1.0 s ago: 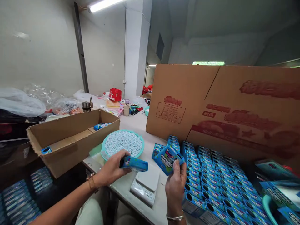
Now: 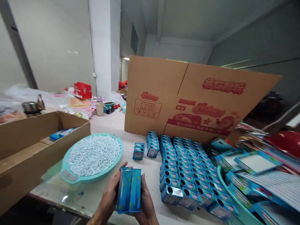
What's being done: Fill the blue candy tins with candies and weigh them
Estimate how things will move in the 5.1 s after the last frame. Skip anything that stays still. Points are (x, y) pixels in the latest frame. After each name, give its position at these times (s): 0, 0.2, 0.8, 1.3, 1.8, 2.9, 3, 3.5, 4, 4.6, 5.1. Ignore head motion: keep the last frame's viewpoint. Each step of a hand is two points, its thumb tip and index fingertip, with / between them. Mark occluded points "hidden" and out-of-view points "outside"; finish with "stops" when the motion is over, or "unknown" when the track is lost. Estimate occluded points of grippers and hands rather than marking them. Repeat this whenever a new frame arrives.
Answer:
blue candy tin: (124, 190) (127, 184) (102, 178) (61, 159) (85, 152) (96, 139) (95, 139) (93, 138) (92, 139) (93, 139) (85, 153)
blue candy tin: (135, 191) (137, 187) (97, 198) (55, 165) (84, 157) (94, 143) (93, 143) (91, 142) (90, 143) (91, 144) (84, 159)
handful of pale blue candies: hidden hidden hidden hidden hidden (100, 134) (99, 134) (97, 134) (94, 135) hidden hidden
left hand: (121, 171)/(125, 163) (126, 169)/(129, 164) (98, 193)/(96, 174) (64, 167)/(54, 150) (82, 164)/(86, 150) (100, 145)/(91, 135) (99, 145)/(90, 136) (96, 144)/(90, 135) (96, 143)/(90, 135) (96, 146)/(90, 136) (83, 163)/(83, 152)
right hand: (143, 172)/(128, 174) (147, 171)/(137, 170) (117, 185)/(120, 165) (75, 172)/(73, 166) (95, 151)/(95, 143) (98, 127)/(98, 129) (97, 128)/(98, 129) (93, 127)/(94, 129) (90, 126)/(91, 127) (89, 128)/(90, 129) (102, 145)/(104, 141)

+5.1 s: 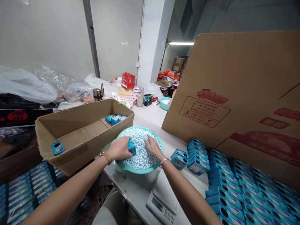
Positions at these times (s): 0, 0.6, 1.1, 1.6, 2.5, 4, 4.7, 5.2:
blue candy tin: (132, 144) (141, 141) (141, 134) (142, 133) (140, 131) (139, 130) (142, 138) (146, 138)
blue candy tin: (131, 149) (139, 144) (140, 138) (139, 137) (138, 136) (140, 138) (141, 144) (146, 146)
handful of pale blue candies: hidden (145, 141) (147, 130) (145, 129) (144, 128) hidden hidden hidden
left hand: (130, 153)/(131, 143) (140, 148)/(139, 137) (145, 139)/(137, 129) (143, 139)/(138, 128) (143, 139)/(137, 127) (146, 140)/(138, 130) (146, 146)/(139, 134) (151, 149)/(142, 136)
right hand: (145, 140)/(146, 135) (144, 133)/(143, 134) (145, 121)/(146, 122) (143, 121)/(143, 122) (143, 119)/(143, 121) (147, 118)/(143, 119) (156, 132)/(157, 132) (159, 135)/(160, 134)

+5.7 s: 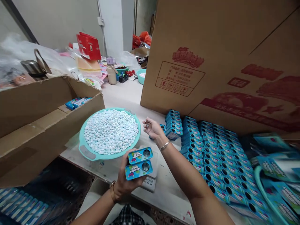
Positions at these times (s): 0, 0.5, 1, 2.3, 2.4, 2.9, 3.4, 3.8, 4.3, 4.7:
blue candy tin: (140, 155) (149, 155) (148, 157) (152, 157) (153, 156) (152, 156) (149, 158) (149, 158) (149, 157) (167, 156)
blue candy tin: (139, 170) (144, 166) (115, 174) (118, 166) stops
handful of pale blue candies: hidden hidden hidden (166, 143) (165, 146) (163, 148) (183, 155) (180, 157) (174, 157) (171, 155)
left hand: (147, 173)/(136, 151) (147, 171)/(143, 147) (122, 177)/(119, 164) (156, 163)/(155, 147) (156, 162)/(156, 150) (156, 160)/(157, 153) (129, 157)/(127, 144) (134, 161)/(133, 149) (146, 161)/(147, 151) (160, 161)/(170, 154)
right hand: (146, 118)/(147, 121) (152, 118)/(153, 124) (118, 125)/(120, 121) (168, 130)/(166, 136) (170, 133)/(166, 139) (166, 138)/(164, 145) (186, 146)/(186, 151) (183, 149)/(182, 154) (178, 151)/(177, 154) (174, 149)/(172, 152)

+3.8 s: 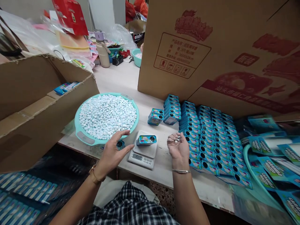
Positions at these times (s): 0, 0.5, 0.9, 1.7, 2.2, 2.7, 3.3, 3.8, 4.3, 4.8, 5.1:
blue candy tin: (147, 140) (147, 140) (165, 138) (158, 136) (148, 139) (148, 139) (148, 139) (148, 139) (150, 138) (157, 121) (153, 123)
handful of pale blue candies: (177, 139) (171, 139) (168, 137) (167, 139) (174, 143) (171, 145) hidden hidden hidden hidden hidden
left hand: (132, 144)/(130, 132) (144, 143)/(144, 135) (158, 143)/(167, 136) (158, 139)/(160, 132) (144, 144)/(140, 126) (121, 140)/(118, 130) (147, 146)/(147, 131) (146, 144)/(144, 128) (153, 141)/(155, 124) (157, 124)/(160, 121) (149, 123)/(159, 111)
right hand: (180, 132)/(180, 136) (175, 133)/(174, 136) (172, 132)/(170, 134) (172, 132)/(171, 135) (177, 134)/(175, 140) (171, 138)/(170, 137) (167, 134)/(164, 136) (174, 132)/(168, 133) (180, 146)/(175, 148) (172, 140)/(167, 143) (158, 134)/(155, 133)

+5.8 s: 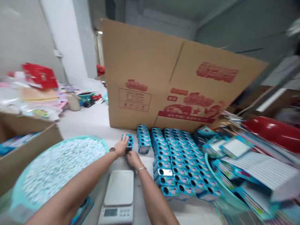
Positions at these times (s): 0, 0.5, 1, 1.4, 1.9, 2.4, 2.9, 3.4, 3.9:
blue candy tin: (83, 210) (83, 210) outside (119, 182) (120, 180) (120, 180) (123, 178) (123, 177) (120, 178)
handful of pale blue candies: hidden hidden (144, 184) (148, 179) (147, 175) (144, 171) (131, 167) (128, 166) hidden
left hand: (123, 150)/(129, 138) (67, 210)/(48, 197) outside/(74, 218) (117, 186)/(118, 176) outside/(64, 212) (100, 207)/(97, 187) (128, 181)/(125, 170) (128, 179)/(125, 172) (123, 185)/(119, 166)
right hand: (126, 155)/(124, 157) (138, 164)/(138, 166) (145, 174)/(145, 174) (150, 173)/(150, 170) (148, 168)/(147, 165) (146, 163)/(144, 162) (135, 156)/(134, 156) (131, 158)/(131, 159) (137, 156)/(136, 158)

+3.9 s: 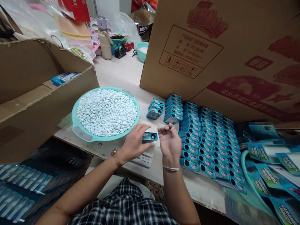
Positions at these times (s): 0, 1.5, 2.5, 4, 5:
blue candy tin: (150, 137) (159, 139) (153, 139) (149, 140) (160, 143)
left hand: (153, 144)/(152, 128) (155, 141)/(165, 129) (151, 143)/(153, 135) (138, 148)/(137, 132) (155, 145)/(164, 139)
right hand: (172, 125)/(171, 126) (170, 132)/(168, 131) (176, 128)/(174, 128) (183, 137)/(181, 139) (167, 134)/(166, 135)

